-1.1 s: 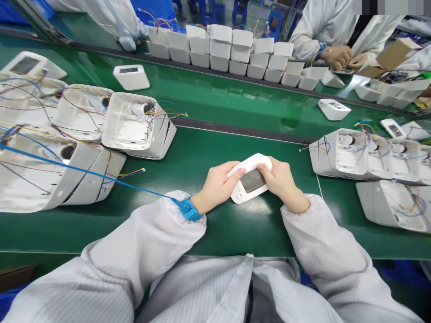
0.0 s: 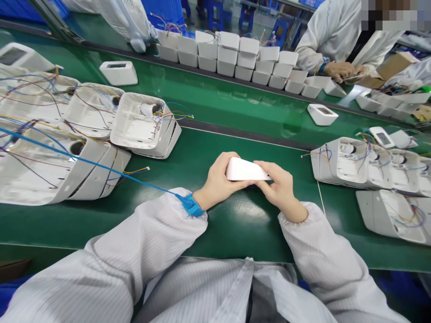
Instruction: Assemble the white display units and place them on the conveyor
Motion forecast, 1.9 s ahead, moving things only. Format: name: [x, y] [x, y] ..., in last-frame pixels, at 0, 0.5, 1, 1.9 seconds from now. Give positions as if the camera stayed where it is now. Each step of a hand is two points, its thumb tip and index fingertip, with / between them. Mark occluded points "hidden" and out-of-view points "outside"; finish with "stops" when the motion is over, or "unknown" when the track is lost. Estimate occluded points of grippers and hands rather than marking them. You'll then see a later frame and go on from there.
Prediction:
white display unit: [247, 170] [268, 149] [265, 105] [265, 105]
left hand: [254, 180]/[240, 160] [252, 184]/[251, 163] [250, 189]/[252, 180] [248, 190]/[246, 179]
right hand: [253, 177]/[252, 163] [281, 149]/[277, 161] [260, 145]/[258, 142] [254, 149]/[252, 151]

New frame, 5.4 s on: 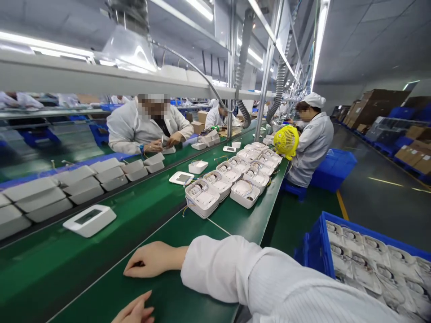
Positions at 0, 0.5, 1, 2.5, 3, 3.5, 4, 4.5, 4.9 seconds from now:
white display front panel with circuit board: [182, 179] [182, 179] [182, 179] [46, 258] [34, 283] [16, 322] outside outside outside
white back housing with wires: [198, 167] [198, 167] [198, 167] [163, 180] [123, 213] [153, 288] [139, 321] stops
right hand: [124, 279]/[128, 276] [125, 280]/[128, 279] [124, 227]/[132, 208] [164, 192]/[171, 179] [139, 232]/[146, 225] [161, 282]/[170, 271] [120, 292]/[118, 300] [111, 312]/outside outside/[142, 302]

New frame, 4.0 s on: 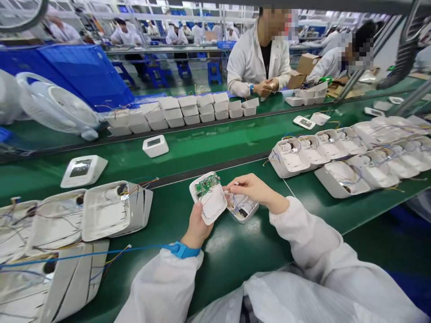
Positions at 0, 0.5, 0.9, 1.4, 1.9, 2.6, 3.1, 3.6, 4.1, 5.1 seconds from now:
white display front panel with circuit board: [209, 196] [215, 197] [213, 200] [215, 204] [214, 206] [221, 207] [221, 208] [223, 210] [227, 200] [213, 204]
left hand: [200, 200]/[215, 190] [208, 199]/[220, 194] [217, 205]/[223, 192] [220, 207]/[224, 193] [221, 209]/[225, 197] [228, 211]/[229, 200] [227, 211]/[228, 200] [226, 212]/[228, 200] [204, 207]/[221, 192] [232, 222]/[225, 191]
right hand: [229, 189]/[225, 192] [226, 197]/[216, 203] [234, 212]/[238, 204] [233, 195]/[234, 197] [234, 194]/[236, 196] [231, 198]/[234, 202] [230, 196]/[234, 199] [230, 199]/[223, 185] [232, 199]/[233, 194] [238, 203]/[237, 204]

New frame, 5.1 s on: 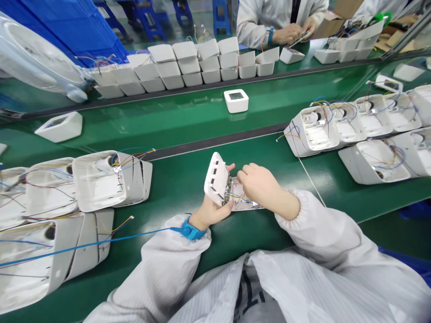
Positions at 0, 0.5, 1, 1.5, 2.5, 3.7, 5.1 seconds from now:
white display front panel with circuit board: [217, 179] [220, 174] [222, 173] [224, 173] [227, 174] [230, 175] [253, 191]
white back housing with wires: [246, 195] [246, 195] [246, 195] [246, 195] [246, 195] [246, 195] [254, 197]
left hand: [237, 204]/[230, 168] [222, 198]/[228, 169] [224, 194]/[233, 173] unknown
right hand: [244, 181]/[242, 182] [232, 180]/[233, 179] [235, 180]/[235, 183] [234, 179]/[236, 182] [246, 205]/[238, 199] [242, 189]/[243, 190] [238, 165]/[236, 166]

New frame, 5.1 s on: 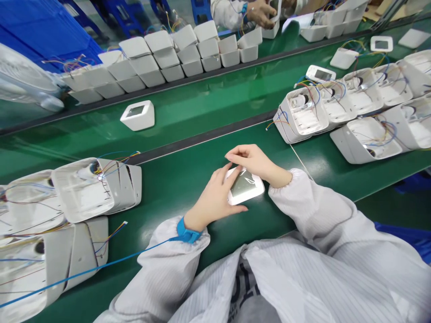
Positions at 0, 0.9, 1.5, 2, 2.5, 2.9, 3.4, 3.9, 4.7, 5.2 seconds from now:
white display front panel with circuit board: [244, 184] [212, 185] [197, 184] [160, 186] [157, 194] [161, 193] [86, 215] [106, 122] [39, 140] [39, 140]
white back housing with wires: [245, 189] [221, 188] [210, 185] [188, 182] [169, 181] [163, 183] [155, 191] [133, 124] [49, 144] [49, 144]
white display front panel with circuit board: [321, 74] [321, 74] [321, 74] [321, 74] [321, 74] [321, 74] [321, 74] [321, 74] [241, 94] [231, 88]
left hand: [247, 210]/[242, 168] [221, 176]/[225, 169] [215, 172]/[220, 166] [199, 166]/[205, 158] [221, 175]/[203, 154] [218, 171]/[206, 160] [218, 169]/[198, 149] [222, 174]/[213, 155] [225, 176]/[225, 169] [223, 174]/[223, 166]
right hand: [225, 158]/[225, 160] [225, 160]/[225, 154] [226, 159]/[225, 148] [227, 156]/[224, 147] [225, 171]/[220, 158] [222, 170]/[218, 161] [235, 142]/[239, 149] [193, 111]/[200, 115] [243, 109]/[251, 108] [248, 105]/[250, 91]

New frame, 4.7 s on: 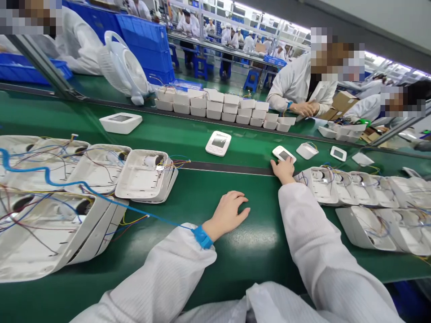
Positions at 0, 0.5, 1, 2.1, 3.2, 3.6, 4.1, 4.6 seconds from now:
white display front panel with circuit board: [284, 155] [284, 151] [230, 194] [224, 190] [244, 200] [252, 203] [254, 200] [260, 201]
white back housing with wires: [307, 151] [307, 151] [307, 151] [289, 143] [260, 220] stops
left hand: [248, 209]/[249, 202] [248, 206]/[249, 200] [219, 178]/[233, 177] [237, 186]/[242, 186] [224, 200]/[238, 186] [239, 204]/[250, 197] [245, 212]/[248, 195] [248, 210]/[253, 199]
right hand: [271, 161]/[276, 162] [278, 161]/[282, 152] [233, 188]/[229, 184] [282, 153]/[284, 149] [282, 197]/[273, 201] [257, 202]/[256, 203] [257, 199]/[255, 188] [256, 196]/[254, 199]

